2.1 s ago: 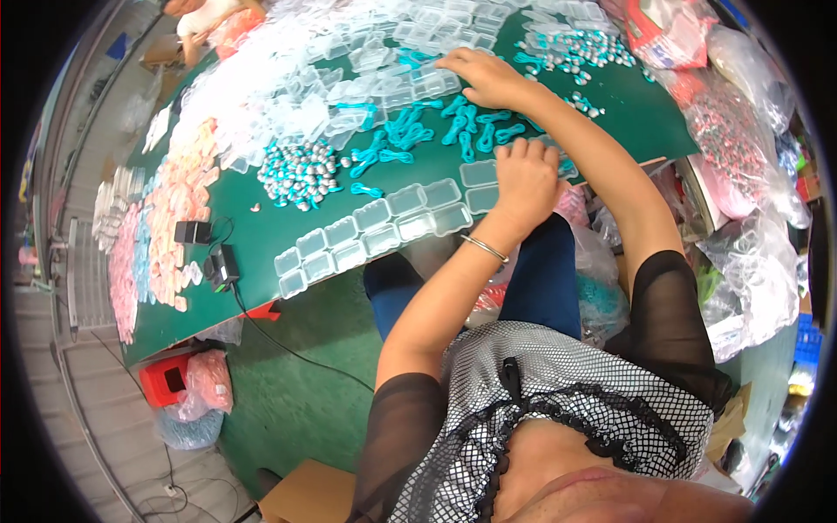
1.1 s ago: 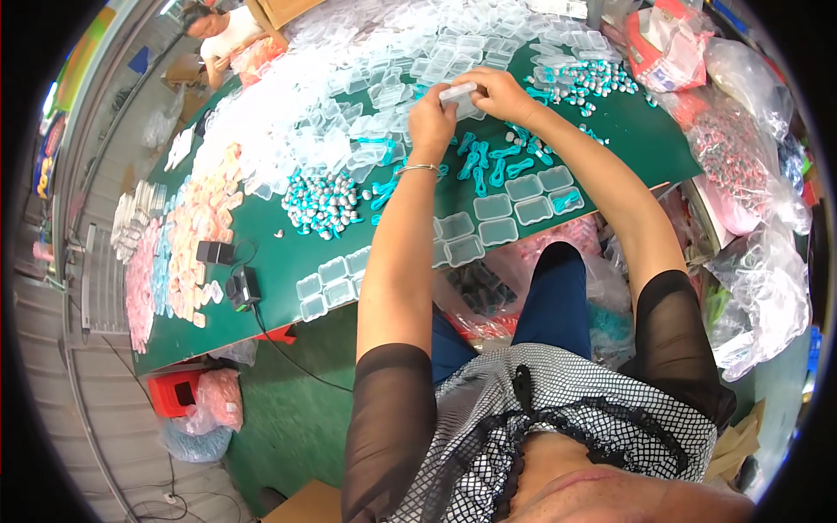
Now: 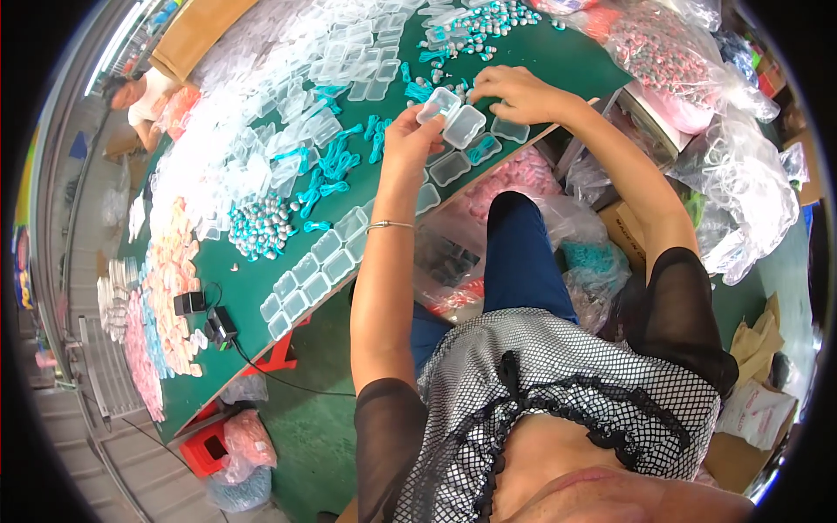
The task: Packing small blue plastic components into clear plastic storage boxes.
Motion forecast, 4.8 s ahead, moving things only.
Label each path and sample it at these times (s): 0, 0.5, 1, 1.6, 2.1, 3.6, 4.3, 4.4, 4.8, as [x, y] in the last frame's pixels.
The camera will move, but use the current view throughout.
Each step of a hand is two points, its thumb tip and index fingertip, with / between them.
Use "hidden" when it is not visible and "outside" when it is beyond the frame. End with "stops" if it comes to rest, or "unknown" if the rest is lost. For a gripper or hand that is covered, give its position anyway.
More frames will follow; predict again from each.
clear hinged plastic box: [452, 118] [468, 108] [474, 98] [490, 97] [565, 78] hidden hidden [542, 93] [542, 93]
clear hinged plastic box: hidden [502, 108] [534, 93] [522, 107] stops
bunch of turquoise cords: [377, 135] [377, 135] [377, 135] [377, 135] [377, 135] [416, 125] [392, 114] [405, 101] [468, 92]
coiled turquoise cord: hidden hidden hidden hidden hidden hidden [464, 90] [498, 78] [551, 96]
left hand: [441, 117]/[438, 110] [460, 108]/[457, 101] [466, 97]/[469, 99] [490, 101]/[492, 99] [500, 144]/[497, 111] [424, 138]/[410, 118] [398, 110]/[396, 100] [408, 101]/[406, 89] [469, 90]/[465, 77]
right hand: [498, 109]/[480, 100] [507, 118]/[495, 95] [545, 88]/[540, 88] [527, 92]/[525, 80] [565, 60]/[556, 52] [505, 83]/[496, 77] [483, 86]/[481, 82] [517, 74]/[513, 71] [561, 93]/[554, 90]

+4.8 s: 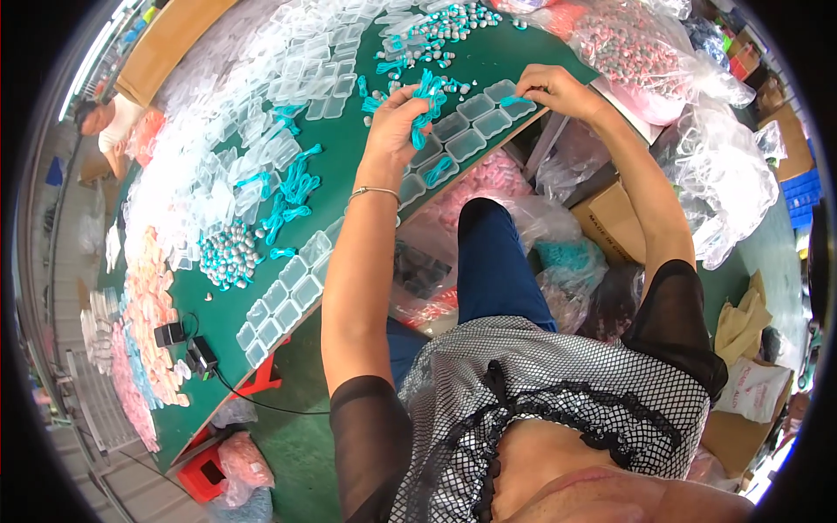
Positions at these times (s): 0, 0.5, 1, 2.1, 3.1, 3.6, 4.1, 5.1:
bunch of turquoise cords: [426, 105] [440, 104] [431, 111] [422, 127] [393, 145] [375, 159] [372, 188] [310, 251]
coiled turquoise cord: hidden hidden [447, 95] hidden hidden [491, 118] stops
coiled turquoise cord: hidden hidden hidden [431, 115] [463, 141] hidden hidden [464, 140]
coiled turquoise cord: hidden hidden hidden hidden hidden hidden [376, 149] [404, 187]
left hand: [430, 100]/[425, 87] [442, 95]/[445, 84] [424, 90]/[433, 87] [417, 103]/[424, 98] [390, 123]/[395, 117] [377, 144]/[381, 131] [373, 158]/[376, 147] [306, 237]/[309, 218]
right hand: [526, 95]/[519, 93] [497, 96]/[484, 80] [459, 111]/[452, 85] [451, 110]/[440, 99] [470, 141]/[464, 129] [449, 164]/[438, 152] [386, 145]/[367, 131] [420, 179]/[412, 172]

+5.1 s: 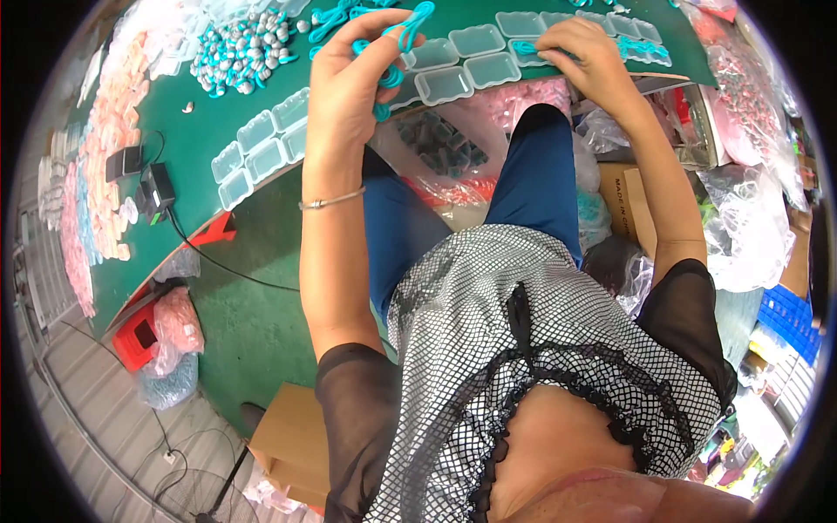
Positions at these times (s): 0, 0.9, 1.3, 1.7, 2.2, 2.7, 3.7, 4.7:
bunch of turquoise cords: [395, 55] [296, 149] [293, 184] [301, 189] [309, 197] [383, 161] [436, 133] [387, 135]
coiled turquoise cord: hidden hidden hidden hidden hidden [505, 172] [477, 69] hidden
left hand: [401, 34]/[408, 18] [288, 149]/[290, 122] [284, 189]/[285, 165] [297, 195]/[297, 175] [309, 202]/[311, 180] [386, 148]/[387, 127] [445, 129]/[450, 115] [389, 123]/[390, 104]
right hand: [547, 52]/[543, 41] [500, 181]/[489, 183] unknown

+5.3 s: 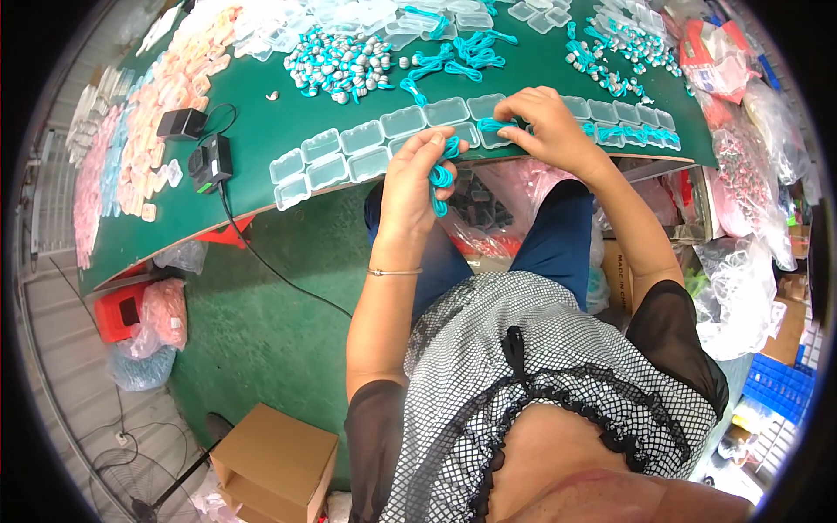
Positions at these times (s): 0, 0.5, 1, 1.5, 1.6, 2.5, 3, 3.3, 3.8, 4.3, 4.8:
bunch of turquoise cords: [442, 174] [438, 165] [428, 151] [393, 142] [394, 142] [363, 150] [367, 128] [375, 132] [375, 155] [380, 152] hidden
coiled turquoise cord: hidden hidden [431, 126] [453, 129] [454, 131] hidden hidden hidden [455, 132] stops
coiled turquoise cord: [413, 90] [413, 90] [413, 90] [413, 90] [413, 90] [413, 90] [413, 90] [413, 90] [413, 90] [417, 91] [356, 108]
left hand: [439, 133]/[453, 130] [427, 129]/[444, 123] [414, 103]/[434, 96] [380, 113]/[388, 92] [385, 119]/[390, 93] [339, 102]/[342, 93] [338, 108]/[329, 87] [305, 108]/[299, 92] [335, 115]/[338, 103] [399, 90]/[412, 77] [343, 113]/[342, 105]
right hand: [504, 132]/[501, 117] [500, 123]/[492, 111] [445, 123]/[429, 110] [472, 127]/[466, 116] [467, 130]/[460, 119] [423, 140]/[418, 130] [377, 141]/[368, 124] [378, 141]/[367, 127] [380, 156]/[376, 150] [450, 81]/[444, 74] [438, 67]/[429, 65]

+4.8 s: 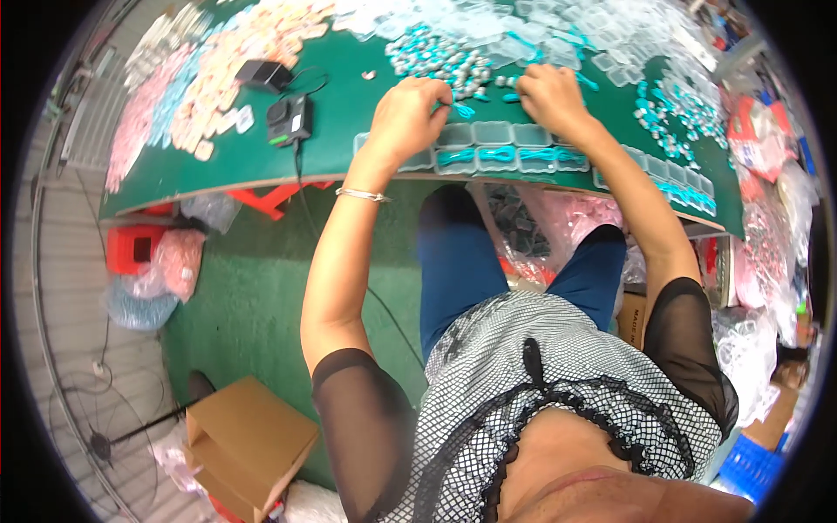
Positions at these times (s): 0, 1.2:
coiled turquoise cord: [458, 109] [378, 162]
coiled turquoise cord: [514, 97] [410, 152]
left hand: [441, 110]/[442, 102] [388, 174]/[381, 149]
right hand: [527, 94]/[519, 90] [417, 150]/[415, 143]

